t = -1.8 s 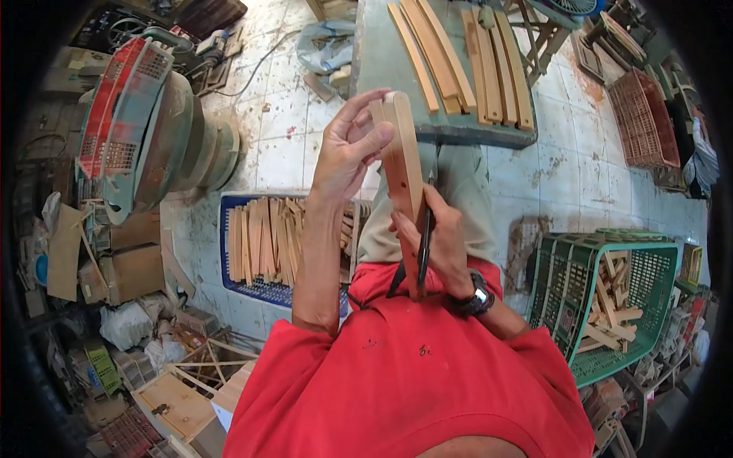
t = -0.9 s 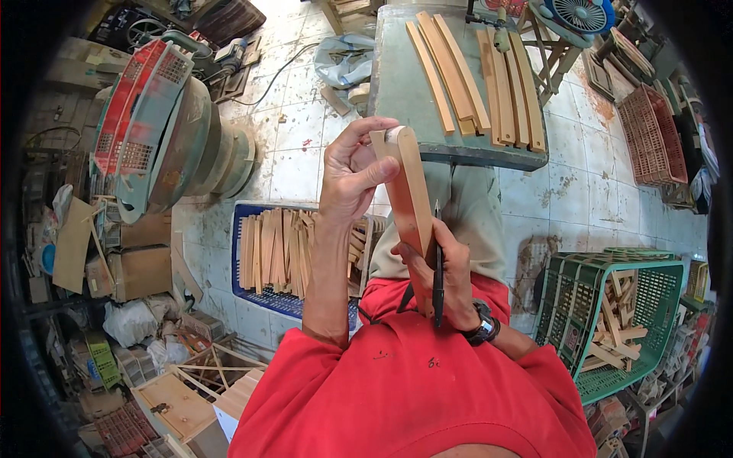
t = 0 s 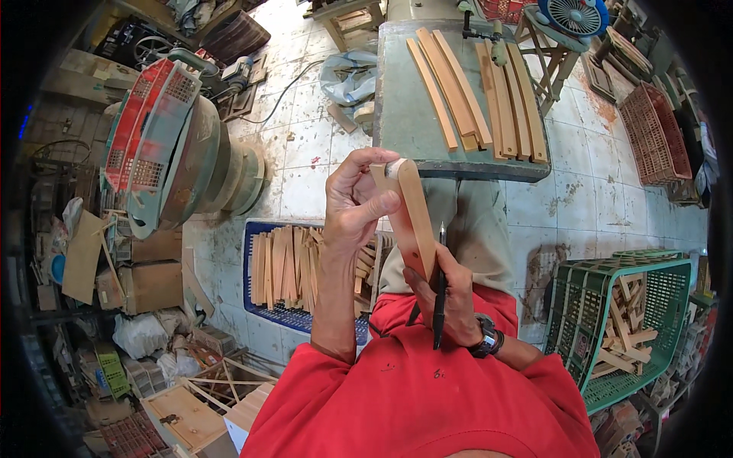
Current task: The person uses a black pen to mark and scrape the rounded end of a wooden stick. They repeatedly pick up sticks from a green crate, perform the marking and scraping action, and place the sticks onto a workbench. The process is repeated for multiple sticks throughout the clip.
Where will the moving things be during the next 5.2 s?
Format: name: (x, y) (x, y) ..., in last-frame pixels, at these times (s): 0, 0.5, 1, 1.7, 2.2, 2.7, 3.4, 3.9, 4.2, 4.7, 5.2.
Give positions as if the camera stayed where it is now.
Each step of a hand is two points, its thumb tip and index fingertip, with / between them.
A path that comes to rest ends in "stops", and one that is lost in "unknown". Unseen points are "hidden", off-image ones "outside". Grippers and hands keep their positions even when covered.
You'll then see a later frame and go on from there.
black pen: (440, 295) (438, 295) (434, 301) (533, 187) (525, 179) (545, 155) (484, 114) (471, 105) (463, 82) (458, 278) (467, 294)
wooden template stick with rounded end: (419, 235) (420, 234) (421, 228) (423, 245) (424, 246) (432, 244) (437, 250) (436, 250) (440, 247) (425, 236) (452, 242)
curved wooden stick: (400, 227) (401, 226) (400, 216) (412, 239) (413, 242) (421, 244) (424, 251) (424, 252) (427, 248) (413, 234) (435, 218)
left hand: (397, 204)/(386, 153) (399, 199)/(403, 140) (432, 190)/(408, 148) (437, 217)/(428, 154) (438, 219)/(427, 151) (450, 197)/(432, 152) (454, 192)/(441, 157) (456, 192)/(445, 158) (458, 194)/(445, 164) (431, 183)/(425, 143) (425, 177)/(424, 160)
right hand: (406, 274)/(418, 238) (406, 272)/(417, 243) (406, 274)/(421, 235) (454, 179)/(445, 154) (438, 179)/(429, 160) (455, 154)/(452, 143) (408, 166)/(427, 154) (402, 172)/(439, 163) (410, 140)/(447, 141) (421, 258)/(442, 209) (443, 263)/(450, 241)

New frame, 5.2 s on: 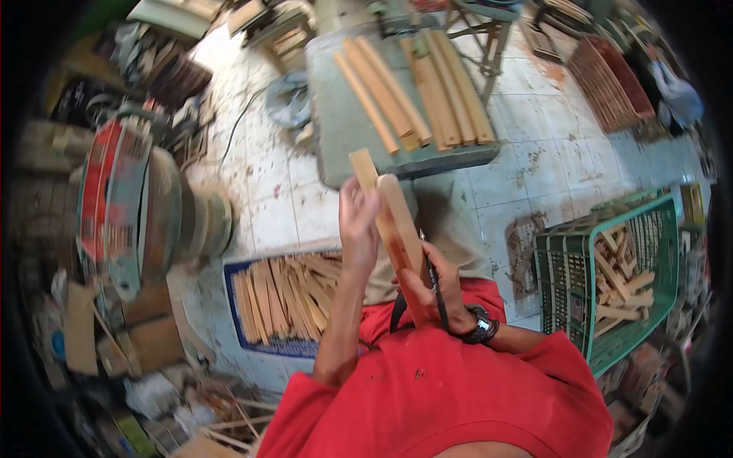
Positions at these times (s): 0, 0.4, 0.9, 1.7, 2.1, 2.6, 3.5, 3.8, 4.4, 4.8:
black pen: (438, 293) (495, 126) (478, 172) (439, 258) (432, 295) (427, 283) (428, 276) (426, 288) stops
wooden template stick with rounded end: (410, 246) (481, 111) (488, 79) (408, 197) (394, 245) (387, 238) (383, 244) stops
curved wooden stick: (387, 227) (477, 76) (458, 79) stops
curved wooden stick: (366, 101) (366, 101) (366, 101) (344, 144) (344, 202) (366, 237) (363, 243) stops
left hand: (366, 190)/(365, 172) (438, 215)/(425, 179) (372, 111)/(355, 105) (373, 182)/(363, 160) (335, 173)/(305, 124) (363, 197)/(342, 150) (367, 197)/(343, 153) (365, 210)/(340, 161) (365, 215)/(338, 162) (362, 203)/(355, 175)
right hand: (406, 269)/(409, 246) (478, 107)/(483, 98) (481, 81)/(487, 77) (413, 234)/(423, 197) (397, 282)/(398, 244) (383, 259)/(380, 239) (378, 254)/(373, 242) (378, 263)/(377, 247) stops

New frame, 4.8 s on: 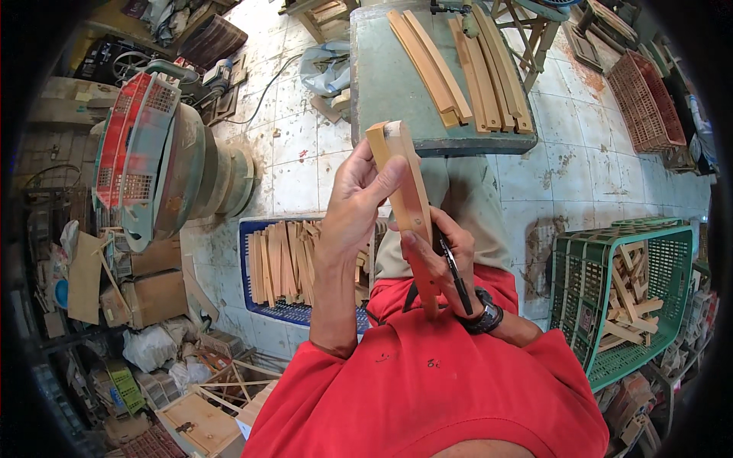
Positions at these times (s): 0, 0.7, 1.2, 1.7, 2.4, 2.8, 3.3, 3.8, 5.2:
black pen: (455, 269) (464, 260) (531, 153) (510, 138) (520, 151) (499, 87) (476, 84) (576, 144) (490, 227)
wooden template stick with rounded end: (415, 213) (403, 208) (415, 223) (415, 225) (418, 225) (429, 224) (426, 226) (419, 222) (454, 179)
curved wooden stick: (397, 204) (391, 207) (404, 221) (404, 223) (407, 223) (418, 225) (415, 227) (409, 223) (357, 214)
left hand: (403, 164)/(397, 138) (403, 147)/(393, 137) (430, 186)/(423, 161) (431, 189)/(426, 166) (436, 184)/(435, 162) (450, 167)/(442, 146) (450, 163)/(442, 143) (433, 171)/(433, 161) (320, 265)/(248, 237)
right hand: (405, 234)/(406, 220) (432, 223)/(447, 182) (444, 150)/(437, 137) (419, 148)/(418, 135) (434, 146)/(432, 141) (409, 128)/(419, 120) (401, 138)/(424, 132) (485, 104)/(469, 107) (448, 190)/(438, 167)

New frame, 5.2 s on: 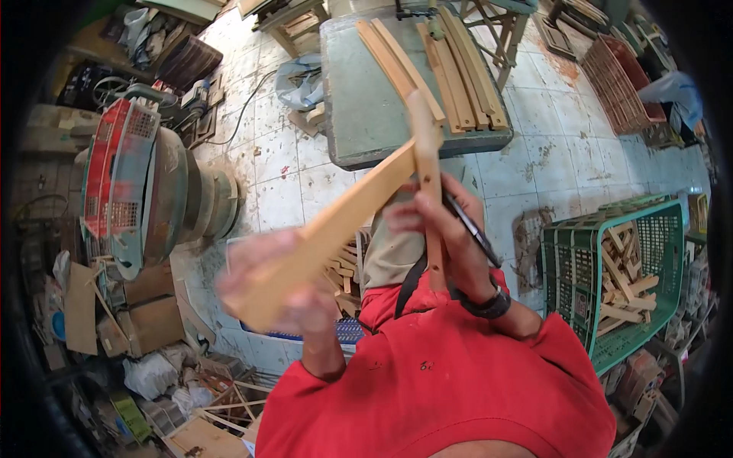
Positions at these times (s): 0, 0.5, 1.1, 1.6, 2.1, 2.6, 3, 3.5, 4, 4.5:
black pen: (470, 227) (429, 257) (434, 257) (438, 256) (437, 258) (436, 263) (436, 263) (435, 266) (456, 265) (461, 132)
wooden template stick with rounded end: (429, 183) (395, 201) (398, 219) (397, 218) (397, 219) (398, 219) (399, 220) (398, 221) (381, 227) (383, 235)
curved wooden stick: (332, 229) (376, 196) (381, 214) (380, 214) (381, 214) (381, 215) (382, 215) (385, 219) (372, 228) (373, 235)
left hand: (301, 282)/(230, 260) (357, 161)/(350, 117) (374, 177)/(358, 133) (373, 175)/(358, 137) (377, 176)/(358, 137) (375, 181)/(359, 141) (363, 165)/(383, 146) (399, 173)/(381, 159) (370, 180)/(362, 161) (381, 203)/(383, 167)
right hand: (424, 195)/(413, 173) (389, 223)/(396, 188) (382, 230)/(391, 211) (382, 231)/(390, 211) (383, 231)/(392, 212) (387, 232)/(393, 215) (388, 232)/(395, 214) (387, 235)/(398, 219) (408, 239)/(420, 178) (383, 148)/(378, 148)

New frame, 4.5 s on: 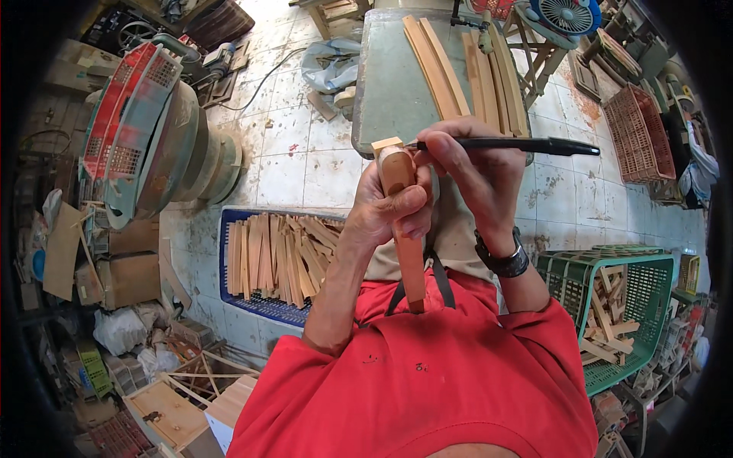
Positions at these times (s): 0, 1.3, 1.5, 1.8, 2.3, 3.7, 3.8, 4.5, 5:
black pen: (506, 144) (483, 86) (474, 85) (462, 72) (473, 73) (532, 166) (512, 195) (437, 232) (441, 275)
wooden template stick with rounded end: (407, 227) (422, 228) (421, 230) (419, 231) (420, 228) (544, 149) (531, 174) (441, 166) (419, 215)
curved wooden stick: (396, 224) (411, 227) (411, 229) (409, 230) (409, 227) (460, 69) stops
curved wooden stick: hidden hidden hidden hidden hidden (424, 62) (416, 63) (386, 121) (391, 154)
curved wooden stick: hidden hidden hidden hidden hidden (435, 56) (430, 54) (404, 69) (404, 69)
left hand: (414, 194)/(417, 160) (447, 175)/(434, 159) (447, 176)/(433, 156) (447, 176)/(435, 152) (449, 180)/(433, 167) (422, 88)/(408, 76) (413, 88)/(400, 78) (418, 181)/(411, 162) (382, 128)/(365, 87)
right hand: (430, 141)/(422, 140) (404, 127)/(422, 125) (400, 130)/(430, 131) (394, 139)/(424, 133) (415, 107)/(432, 108) (532, 158)/(546, 152) (515, 187)/(530, 179) (430, 206)/(446, 179) (420, 257)/(433, 223)

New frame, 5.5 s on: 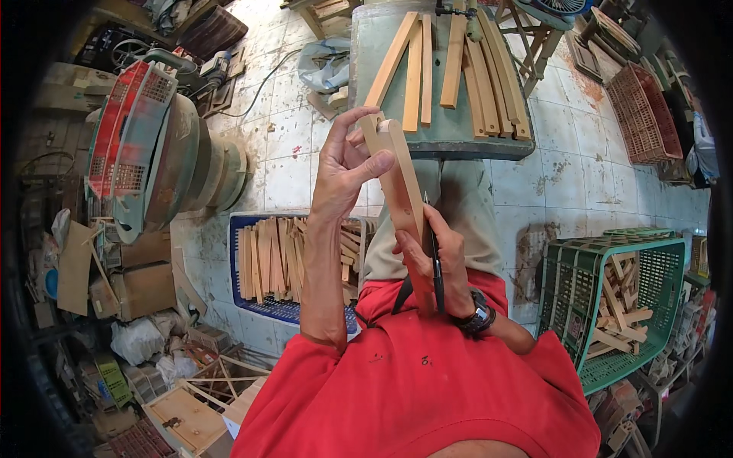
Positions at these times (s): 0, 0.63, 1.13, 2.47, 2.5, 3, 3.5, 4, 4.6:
black pen: (435, 263) (440, 262) (439, 266) (456, 246) (456, 246) (458, 245) (454, 246) (425, 282) (459, 273)
wooden template stick with rounded end: (410, 208) (410, 213) (408, 218) (406, 218) (405, 218) (409, 215) (406, 215) (391, 218) (395, 217)
curved wooden stick: (389, 192) (393, 196) (392, 207) (388, 210) (387, 209) (392, 209) (396, 218) (381, 224) (385, 221)
left hand: (393, 157)/(373, 109) (401, 164)/(386, 122) (399, 169)/(384, 126) (385, 162)/(375, 128) (386, 164)/(375, 129) (387, 158)/(381, 126) (412, 154)/(396, 143) (382, 163)/(359, 156) (399, 172)/(375, 146)
right hand: (400, 232)/(408, 209) (403, 229)/(404, 214) (402, 232)/(403, 216) (419, 232)/(393, 235) (419, 234)/(393, 236) (419, 228)/(396, 232) (406, 222)/(393, 220) (399, 262)/(418, 246) (417, 251)/(430, 209)

